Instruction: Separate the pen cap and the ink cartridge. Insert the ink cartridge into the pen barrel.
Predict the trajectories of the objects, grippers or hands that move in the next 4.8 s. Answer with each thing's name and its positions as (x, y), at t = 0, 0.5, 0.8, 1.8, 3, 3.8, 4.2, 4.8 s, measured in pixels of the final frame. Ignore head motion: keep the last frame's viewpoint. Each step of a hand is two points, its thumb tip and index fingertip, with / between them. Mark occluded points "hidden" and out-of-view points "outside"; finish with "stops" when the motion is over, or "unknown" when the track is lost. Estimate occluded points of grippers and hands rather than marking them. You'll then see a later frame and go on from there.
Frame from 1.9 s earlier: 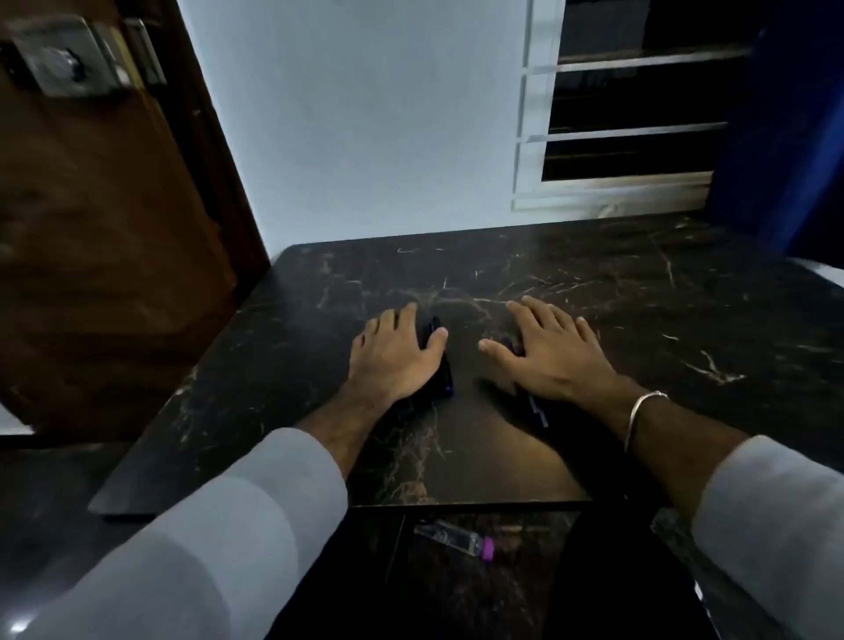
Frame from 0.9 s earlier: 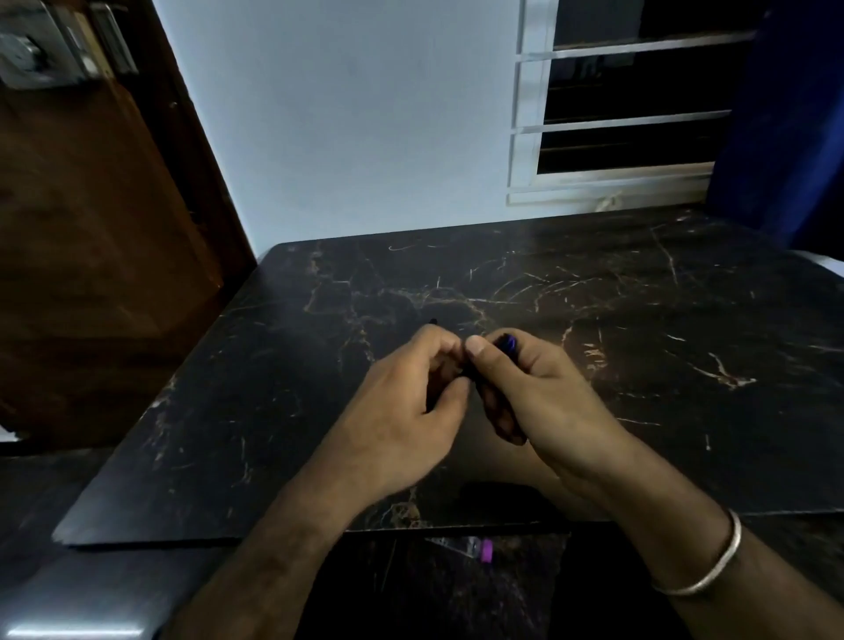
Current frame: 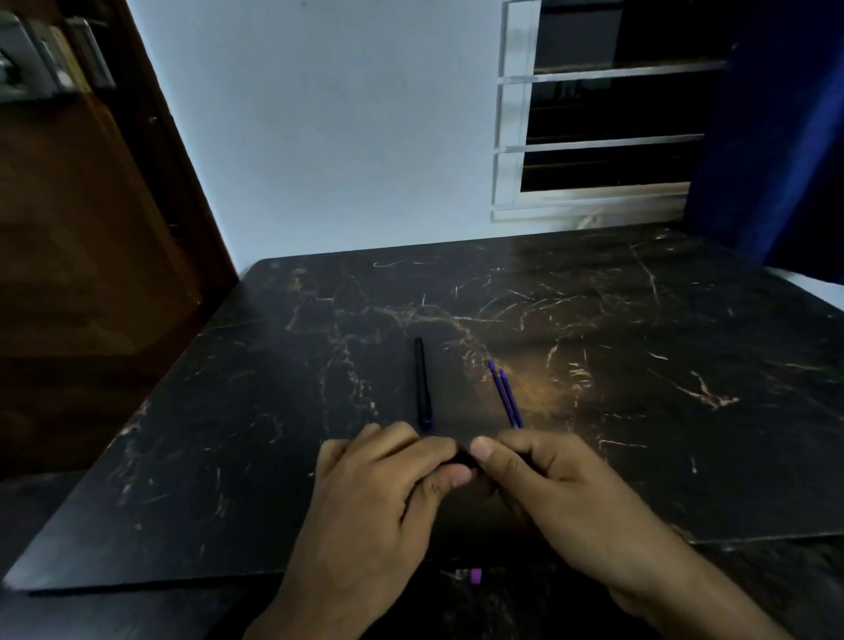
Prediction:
black pen barrel: (452, 457) (430, 441) (426, 441) (416, 425) (435, 433) (402, 451) (407, 459) (416, 470)
black pen grip with blue tip: (468, 459) (478, 438) (482, 442) (458, 424) (452, 434) (565, 438) (619, 439) (637, 467)
blue ink refill: hidden hidden hidden hidden hidden (467, 429) (473, 439) (480, 454)
left hand: (465, 463)/(471, 453) (448, 443)/(462, 445) (459, 443)/(458, 438) (429, 421)/(439, 420) (446, 430)/(452, 424) (430, 433)/(449, 432) (438, 442)/(454, 442) (449, 450)/(462, 452)
right hand: (472, 437)/(488, 491) (468, 443)/(470, 453) (467, 450)/(469, 453) (488, 413)/(485, 432) (461, 429)/(462, 444) (595, 406)/(586, 399) (644, 414)/(642, 384) (638, 416)/(622, 374)

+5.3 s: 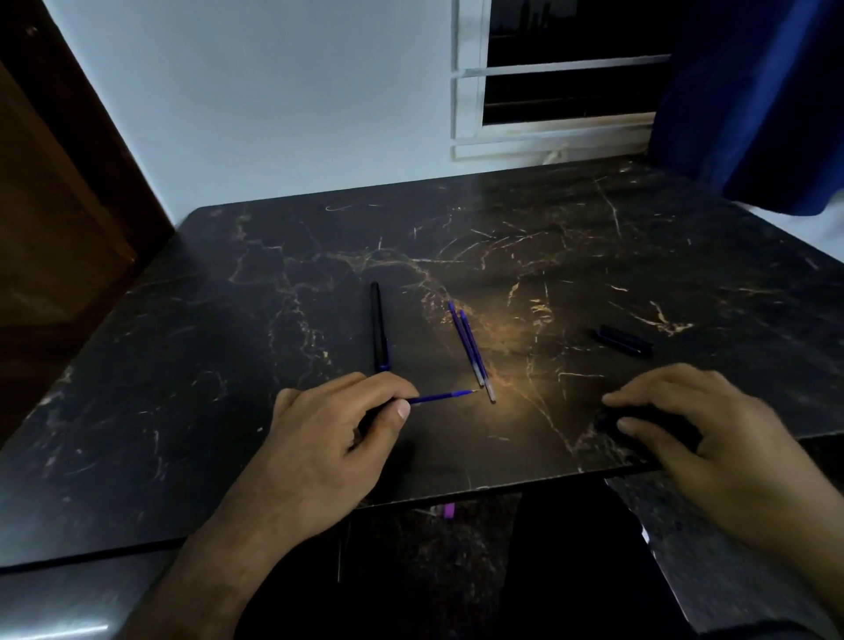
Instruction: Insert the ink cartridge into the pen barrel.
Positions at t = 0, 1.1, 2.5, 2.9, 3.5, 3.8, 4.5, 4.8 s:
black pen barrel: (371, 417) (381, 423) (391, 438) (391, 434) (346, 404) (347, 409) (355, 405) (363, 395)
black pen grip with blue tip: (612, 422) hidden (550, 411) stops
blue ink refill: (440, 396) (448, 405) (463, 420) (476, 412) (591, 288) (579, 297) hidden hidden
blue ink refill: (466, 343) (466, 343) (466, 343) (466, 343) (466, 343) (466, 343) (448, 333) (447, 335)
blue ink refill: (477, 356) (477, 356) (477, 356) (477, 356) (477, 356) (477, 356) (477, 356) (465, 337)
left hand: (404, 397)/(420, 398) (414, 401)/(428, 406) (426, 412)/(441, 416) (431, 412)/(450, 412) (380, 383)/(396, 375) (382, 382)/(396, 375) (383, 390)/(401, 372) (374, 395)/(395, 372)
right hand: (620, 435)/(595, 407) (501, 412)/(491, 379) (537, 439)/(541, 404) (529, 412)/(508, 388) (635, 300)/(625, 278) (594, 311)/(585, 290) (486, 363)/(485, 333) (491, 366)/(495, 328)

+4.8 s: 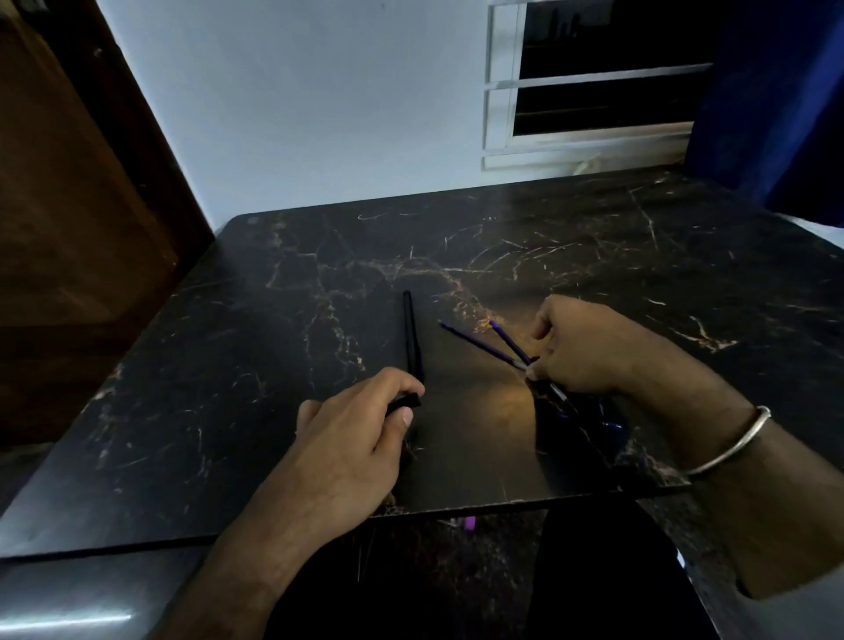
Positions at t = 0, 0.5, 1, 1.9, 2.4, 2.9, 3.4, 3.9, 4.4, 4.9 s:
black pen barrel: (400, 402) (403, 406) (401, 389) (380, 389) (380, 393) (417, 409) (439, 410) (438, 415) stops
black pen grip with blue tip: (603, 425) (603, 425) (603, 425) (603, 425) (593, 423) (566, 353) (512, 395) (502, 407) (508, 427) (489, 420)
blue ink refill: (517, 350) (529, 338) (540, 303) (399, 283) (409, 317) (493, 384) hidden hidden hidden hidden
left hand: (410, 402)/(431, 380) (416, 401)/(434, 377) (428, 384)/(447, 375) (383, 353)/(415, 353) (387, 359)/(419, 362) (456, 397)/(472, 405) (477, 409)/(488, 413) (467, 411)/(485, 417) (468, 426)/(481, 436) (471, 422)/(482, 430)
right hand: (525, 378)/(530, 339) (530, 371)/(547, 336) (492, 341)/(485, 338) (671, 344)/(664, 330) (603, 438)/(592, 406) (580, 368)/(565, 344) (525, 401)/(510, 390) (500, 408)/(509, 426) (499, 446)/(495, 411) (502, 417)/(503, 403)

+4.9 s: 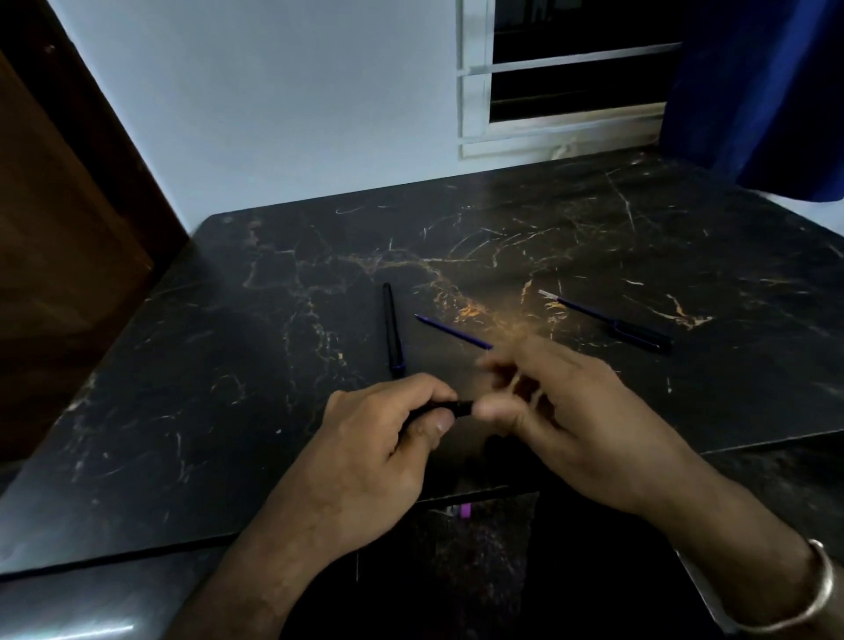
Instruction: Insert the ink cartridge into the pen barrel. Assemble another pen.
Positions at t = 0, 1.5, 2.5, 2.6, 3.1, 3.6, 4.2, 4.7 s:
black pen barrel: (419, 413) (414, 393) (298, 383) (293, 383) (300, 391) hidden hidden hidden
black pen cap with blue clip: (641, 337) (581, 330) (344, 350) (333, 352) (340, 366) hidden hidden hidden
black pen grip with blue tip: (463, 408) (477, 378) hidden hidden hidden hidden hidden hidden
black pen barrel: (390, 314) (390, 314) (390, 314) (390, 314) (390, 314) (356, 280) (301, 269) (368, 321)
black pen cap with blue clip: (396, 360) (396, 360) (396, 360) (396, 360) (396, 360) (400, 341) (454, 351) (572, 354)
black pen grip with blue tip: hidden hidden hidden hidden hidden hidden (369, 295) (448, 359)
left hand: (450, 411)/(462, 419) (443, 389)/(456, 366) (325, 370)/(328, 363) (318, 366)/(316, 360) (333, 369)/(320, 352) (351, 338)/(352, 308) (312, 273)/(322, 266) (403, 331)/(316, 267)
right hand: (479, 404)/(482, 390) (562, 350)/(549, 329) (492, 374)/(495, 345) (492, 378)/(491, 352) (391, 358)/(380, 338) (388, 348)/(391, 324) (454, 353)/(458, 383) (556, 361)/(554, 337)

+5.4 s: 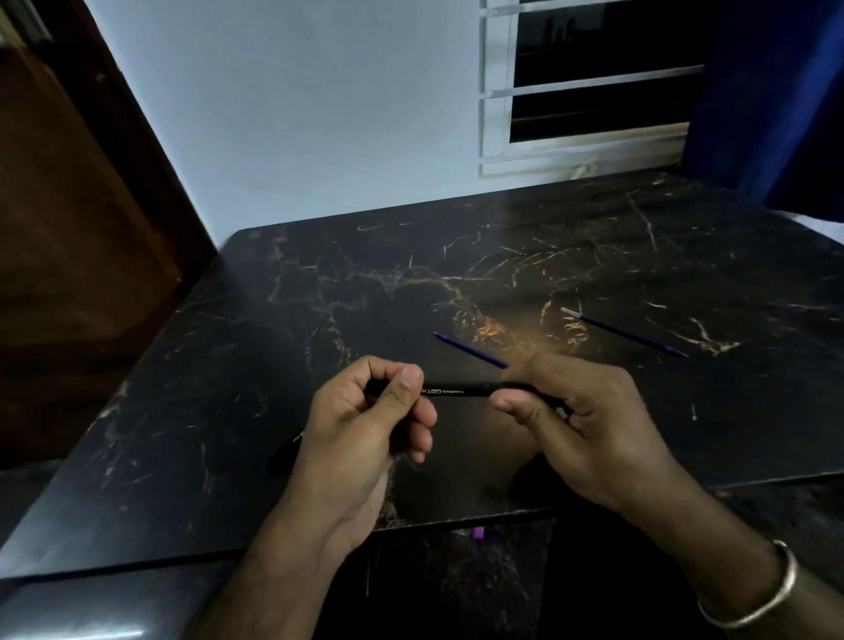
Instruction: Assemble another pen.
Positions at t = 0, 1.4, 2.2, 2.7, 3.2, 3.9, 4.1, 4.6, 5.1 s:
blue ink refill: (625, 334) (625, 334) (625, 334) (625, 334) (601, 311) (518, 406) (549, 390) (516, 398) (402, 352)
black pen barrel: (433, 391) (397, 382) (369, 386) (394, 403) (474, 448) (435, 390) (437, 389) (441, 392) (351, 381)
black pen grip with blue tip: (498, 391) (495, 383) (449, 416) (449, 416) (449, 416) (449, 416) (449, 416) (449, 416) (424, 406)
blue ink refill: hidden (463, 383) (454, 370) (575, 356) stops
left hand: (421, 373)/(424, 389) (379, 359)/(381, 384) (351, 365)/(355, 389) (378, 383)/(383, 405) (459, 437)/(459, 456) (423, 376)/(426, 391) (423, 374)/(427, 388) (428, 371)/(433, 388) (331, 373)/(333, 385)
right hand: (495, 390)/(492, 395) (502, 380)/(488, 383) (504, 368)/(494, 365) (650, 338)/(656, 312) (653, 346)/(640, 302) (577, 417)/(555, 410) (614, 393)/(589, 381) (578, 396)/(554, 390) (430, 407)/(419, 386)

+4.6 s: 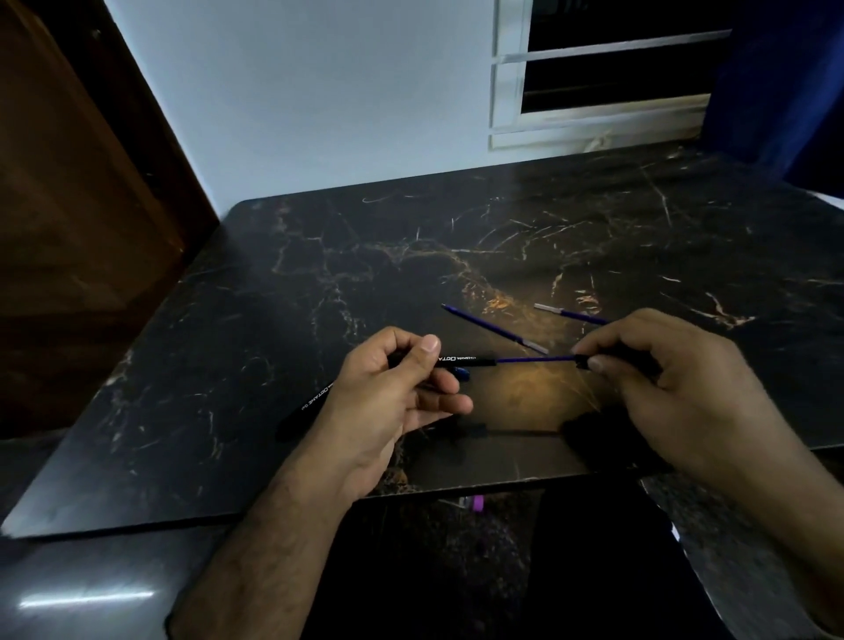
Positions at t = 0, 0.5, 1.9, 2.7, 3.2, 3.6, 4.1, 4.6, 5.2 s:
blue ink refill: (530, 360) (413, 315) hidden hidden hidden hidden hidden hidden hidden
black pen barrel: (448, 360) (358, 347) (428, 349) (437, 368) (423, 350) (423, 334) (419, 333) (453, 361) (424, 378)
black pen cap with blue clip: (605, 361) (605, 361) hidden hidden (602, 357) (586, 312) (574, 309) (533, 352) (485, 355)
black pen grip with blue tip: (459, 375) (431, 376) (500, 342) (511, 370) (496, 329) (496, 313) (499, 317) (497, 357) hidden
left hand: (436, 339)/(441, 355) (338, 338)/(340, 349) (415, 333)/(420, 351) (424, 349)/(426, 368) (414, 353)/(415, 353) (406, 342)/(426, 327) (407, 337)/(429, 325) (449, 361)/(470, 355) (442, 386)/(449, 390)
right hand: (588, 367)/(565, 359) (437, 376)/(426, 355) (514, 323)/(512, 364) (504, 378)/(512, 388) (605, 372)/(586, 338) (584, 328)/(551, 298) (585, 320)/(550, 289) (539, 340)/(512, 341) (474, 335)/(467, 326)

